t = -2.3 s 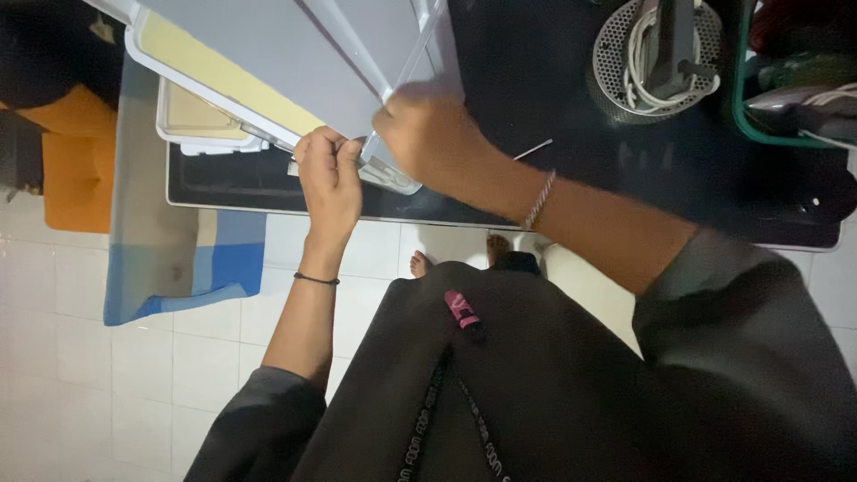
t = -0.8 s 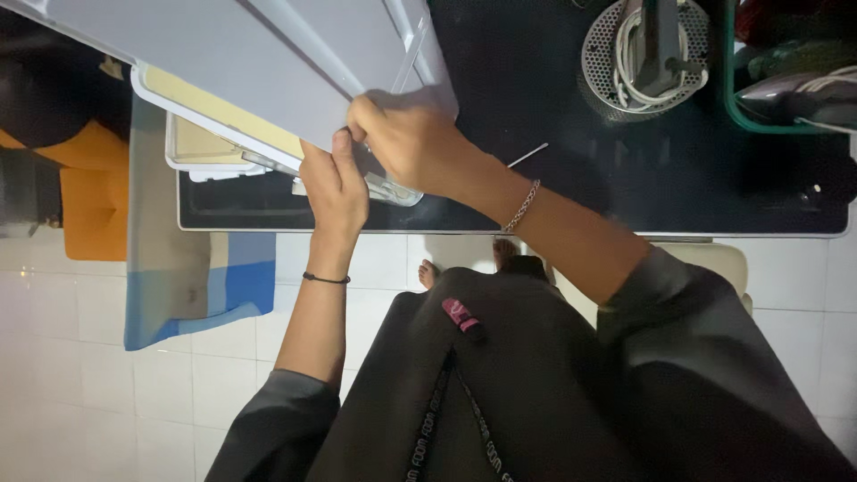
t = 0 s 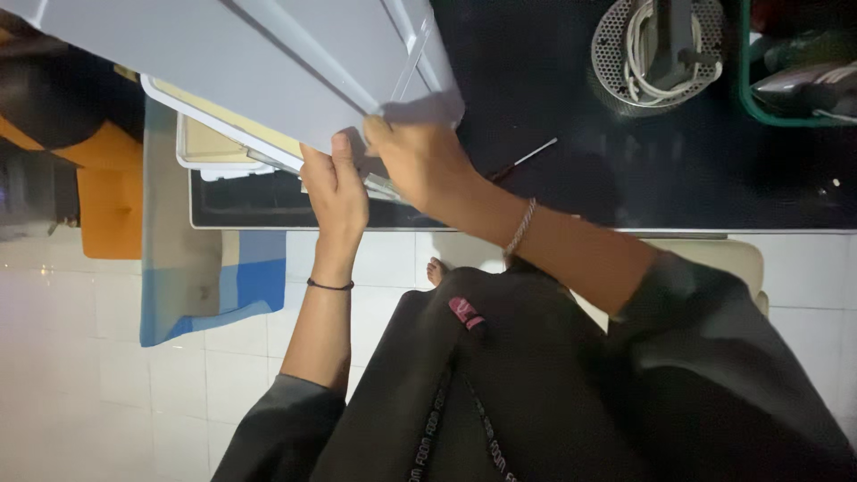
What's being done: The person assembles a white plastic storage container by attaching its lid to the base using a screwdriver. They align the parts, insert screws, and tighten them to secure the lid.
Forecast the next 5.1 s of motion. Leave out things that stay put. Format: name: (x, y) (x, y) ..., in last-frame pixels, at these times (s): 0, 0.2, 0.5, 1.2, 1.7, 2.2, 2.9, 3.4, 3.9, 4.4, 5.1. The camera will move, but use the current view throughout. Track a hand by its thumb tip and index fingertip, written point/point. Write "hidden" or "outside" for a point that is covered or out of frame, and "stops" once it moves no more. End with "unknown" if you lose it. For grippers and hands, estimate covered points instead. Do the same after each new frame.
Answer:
white plastic storage container: (288, 64) (286, 65) (286, 66) (291, 60) (291, 66) (290, 59) (288, 61) (272, 59) (265, 54) (267, 48) (290, 56)
small green-handled screwdriver: (381, 146) (383, 148) (387, 147) (390, 150) (384, 146) (378, 142) (378, 144) (379, 137) (391, 149) (376, 127) (378, 127)
right hand: (373, 149)/(380, 140) (393, 156)/(386, 138) (399, 160)/(391, 151) (400, 164)/(389, 154) (387, 138)/(393, 132) (367, 129)/(384, 120) (382, 128)/(399, 119) (388, 147)/(379, 128) (387, 162)/(382, 137) (371, 144)/(377, 126) (373, 138)/(379, 125)

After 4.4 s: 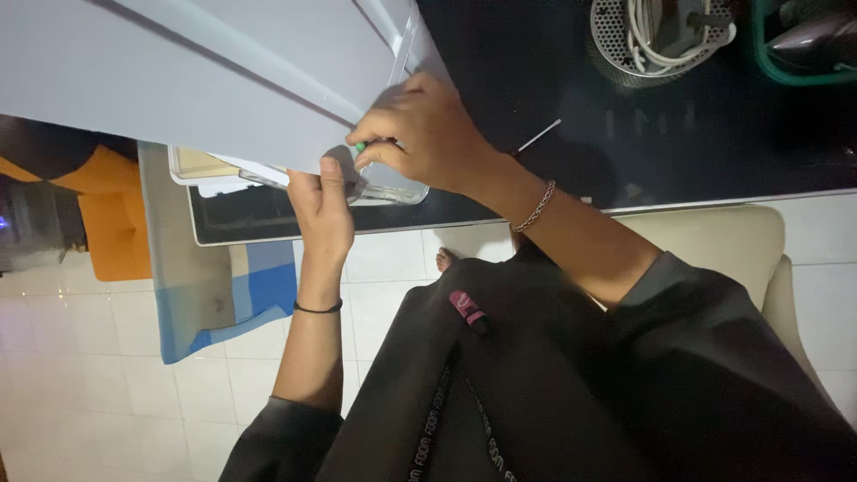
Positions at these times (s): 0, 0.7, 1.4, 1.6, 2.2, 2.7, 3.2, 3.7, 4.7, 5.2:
white plastic storage container: (248, 74) (271, 80) (285, 77) (286, 77) (267, 81) (260, 87) (259, 89) (257, 90) (261, 89) (277, 95)
small green-handled screwdriver: (360, 147) (363, 147) (370, 133) (371, 135) (407, 142) (385, 151) (369, 132) stops
right hand: (356, 164)/(361, 146) (359, 157)/(363, 144) (365, 146)/(368, 137) (362, 148)/(366, 138) (392, 150)/(393, 139) (399, 161)/(400, 158) (361, 142)/(368, 134) (367, 144)/(368, 135) (353, 133)/(354, 131) (355, 132)/(362, 131)

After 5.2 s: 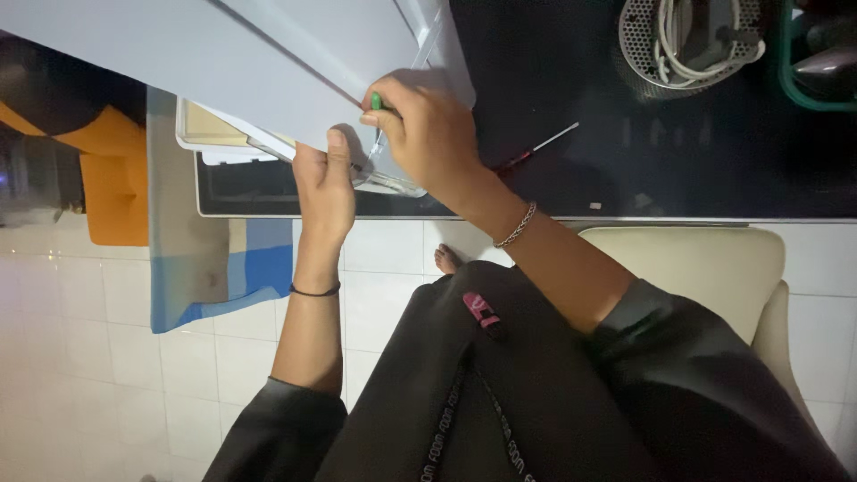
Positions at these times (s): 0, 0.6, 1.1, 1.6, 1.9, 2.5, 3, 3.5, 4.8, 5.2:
white plastic storage container: (281, 64) (291, 63) (302, 58) (312, 57) (339, 48) (346, 61) (366, 68) (366, 63) (302, 41) (283, 92)
small green-handled screwdriver: (376, 107) (385, 112) (389, 120) (452, 133) (397, 156) (408, 154) (436, 164) (415, 149) (471, 141) (515, 134)
left hand: (335, 126)/(345, 130) (345, 128)/(346, 135) (361, 132)/(364, 133) (343, 134)/(340, 128) (339, 138)/(340, 131) (346, 129)/(352, 135) (374, 118)/(367, 121) (383, 124)/(376, 128) (386, 156)/(361, 149) (381, 216)/(355, 203)
right hand: (362, 109)/(370, 107) (370, 118)/(379, 111) (383, 123)/(386, 115) (422, 134)/(435, 129) (412, 160)/(397, 147) (406, 166)/(402, 148) (422, 162)/(420, 151) (425, 148)/(407, 160) (464, 150)/(463, 139) (492, 123)/(495, 107)

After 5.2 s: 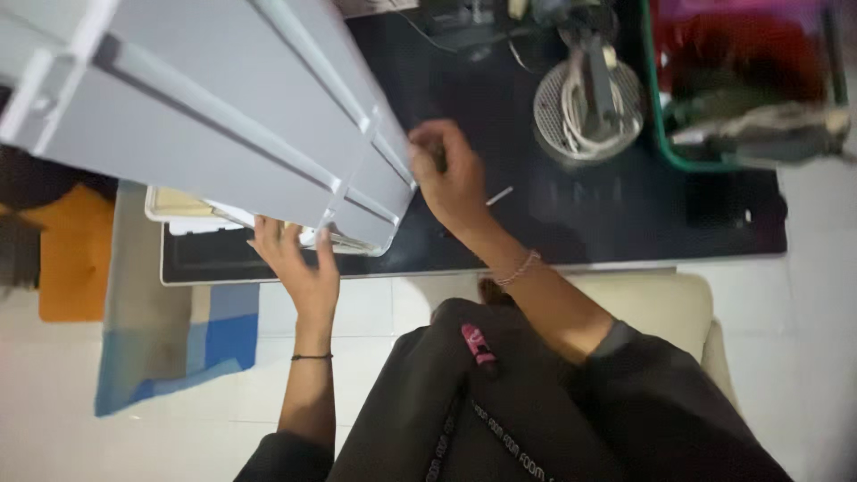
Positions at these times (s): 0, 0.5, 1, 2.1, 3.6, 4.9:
white plastic storage container: (241, 120) (271, 174) (246, 160) (291, 127) (354, 98) (285, 174)
small green-handled screwdriver: (431, 151) (123, 131) (338, 89) (517, 181) hidden (326, 156)
left hand: (325, 231)/(301, 218) (324, 259)/(295, 248) (322, 240)/(265, 234) (228, 199)/(204, 179) (375, 242)/(389, 239) (267, 330)/(293, 303)
right hand: (413, 143)/(414, 131) (144, 233)/(52, 129) (323, 187)/(289, 117) (476, 145)/(500, 89) (285, 175)/(305, 142) (184, 166)/(165, 115)

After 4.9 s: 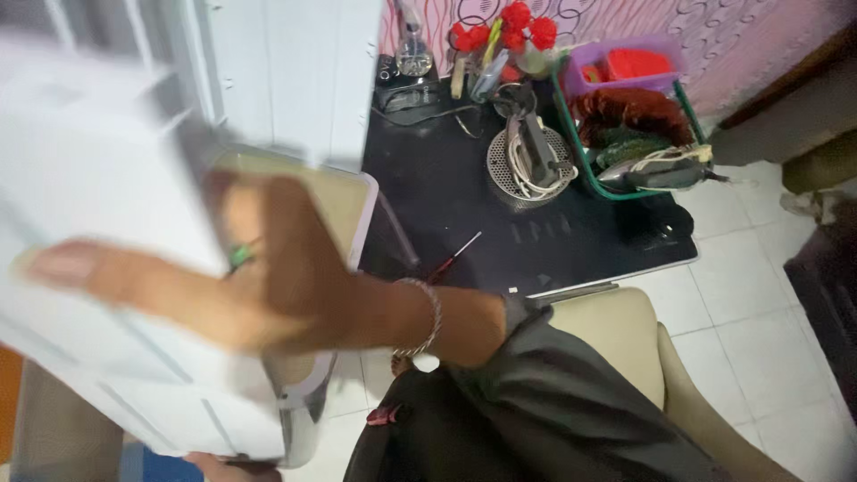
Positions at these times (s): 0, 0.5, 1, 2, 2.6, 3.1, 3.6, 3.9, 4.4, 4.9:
white plastic storage container: (201, 268) (238, 225) (279, 230) (303, 236) (322, 227) (314, 241) (285, 246) (263, 254) stops
left hand: (191, 442)/(221, 402) (158, 394)/(184, 375) (156, 392)/(176, 390) (171, 379)/(164, 376) (178, 359)/(170, 356) (176, 365)/(164, 362) (212, 363)/(137, 353) (345, 310)/(237, 306) (345, 305)/(236, 305) (343, 299)/(239, 300)
right hand: (91, 290)/(68, 245) (342, 84)/(335, 71) unknown

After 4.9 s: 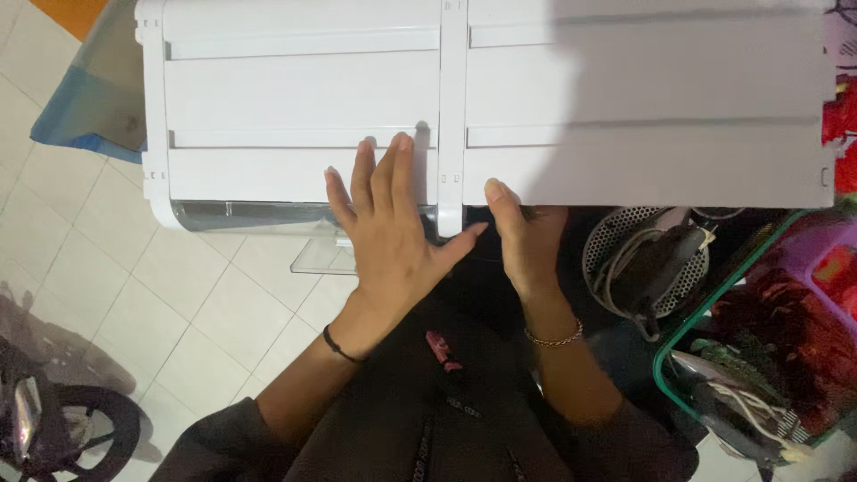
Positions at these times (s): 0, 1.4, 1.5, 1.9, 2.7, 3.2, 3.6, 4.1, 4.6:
white plastic storage container: (462, 114) (446, 96) (446, 97) (449, 101) (445, 101) (447, 106) (446, 105) (438, 100) (431, 103)
small green-handled screwdriver: hidden (492, 168) (480, 178) (477, 188) (475, 193) (482, 194) (487, 196) (483, 215) (474, 215)
left hand: (479, 229)/(401, 144) (479, 212)/(423, 104) (476, 209)/(422, 103) (483, 205)/(408, 104) (476, 210)/(415, 104) (477, 203)/(415, 101) (473, 202)/(413, 101) (475, 204)/(412, 104) (471, 222)/(420, 110)
right hand: (494, 185)/(503, 206) (487, 177)/(487, 165) (485, 183)/(485, 173) (482, 193)/(487, 180) (480, 190)/(486, 186) (488, 199)/(493, 195) (495, 207)/(488, 181) (487, 230)/(493, 229) (475, 227)/(475, 221)

